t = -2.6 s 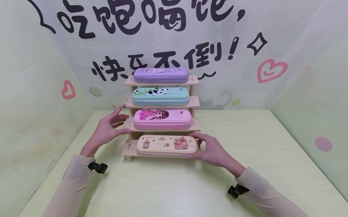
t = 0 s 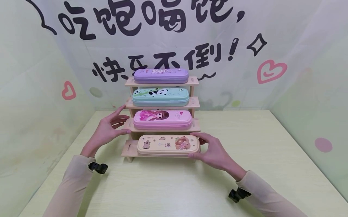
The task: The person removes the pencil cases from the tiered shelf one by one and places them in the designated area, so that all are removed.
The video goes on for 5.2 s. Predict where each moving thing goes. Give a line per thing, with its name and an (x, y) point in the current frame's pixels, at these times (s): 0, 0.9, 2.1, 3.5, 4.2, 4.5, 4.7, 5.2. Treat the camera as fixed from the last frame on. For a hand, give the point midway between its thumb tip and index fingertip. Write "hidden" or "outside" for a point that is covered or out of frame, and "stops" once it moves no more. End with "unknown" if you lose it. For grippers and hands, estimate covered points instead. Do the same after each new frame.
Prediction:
beige cartoon pencil case: (169, 145) (179, 145) (213, 138) (240, 124) (237, 121) (236, 120) (234, 120) (231, 119)
right hand: (190, 145) (202, 146) (238, 139) (264, 125) (258, 121) (255, 119) (253, 119) (250, 118)

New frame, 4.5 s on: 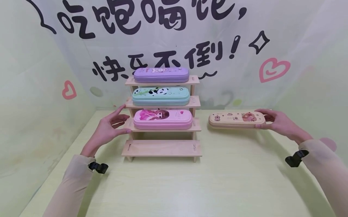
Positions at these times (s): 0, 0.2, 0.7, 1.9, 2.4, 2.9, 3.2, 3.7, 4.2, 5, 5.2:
right hand: (257, 119) (255, 119) (251, 117) (250, 119) (250, 119) (250, 119) (251, 119) (252, 119) (252, 118) (251, 120) (248, 122)

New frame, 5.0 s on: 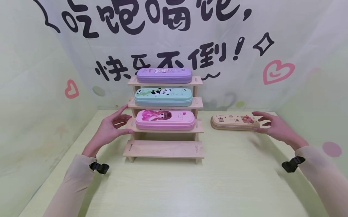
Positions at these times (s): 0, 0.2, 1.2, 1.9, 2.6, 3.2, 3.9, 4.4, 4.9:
right hand: (254, 122) (251, 125) (218, 132) (198, 125) (190, 122) (189, 122) (187, 122) (190, 124) (190, 123)

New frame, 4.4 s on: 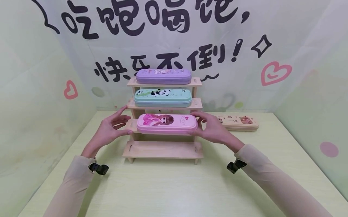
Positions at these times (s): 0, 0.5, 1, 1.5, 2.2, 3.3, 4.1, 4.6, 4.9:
pink pencil case with girl picture: (167, 124) (168, 124) (168, 124) (169, 124) (169, 125) (178, 127) (199, 132) (218, 132) (230, 132)
right hand: (189, 124) (190, 123) (190, 124) (191, 124) (190, 124) (200, 126) (222, 132) (243, 133) (255, 133)

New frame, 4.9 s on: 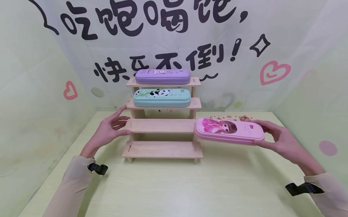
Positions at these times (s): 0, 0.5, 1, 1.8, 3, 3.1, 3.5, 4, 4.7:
pink pencil case with girl picture: (229, 131) (241, 132) (241, 137) stops
right hand: (254, 133) (266, 135) (264, 137) (262, 136) (262, 136) (262, 136) (262, 135) (262, 135) (261, 131)

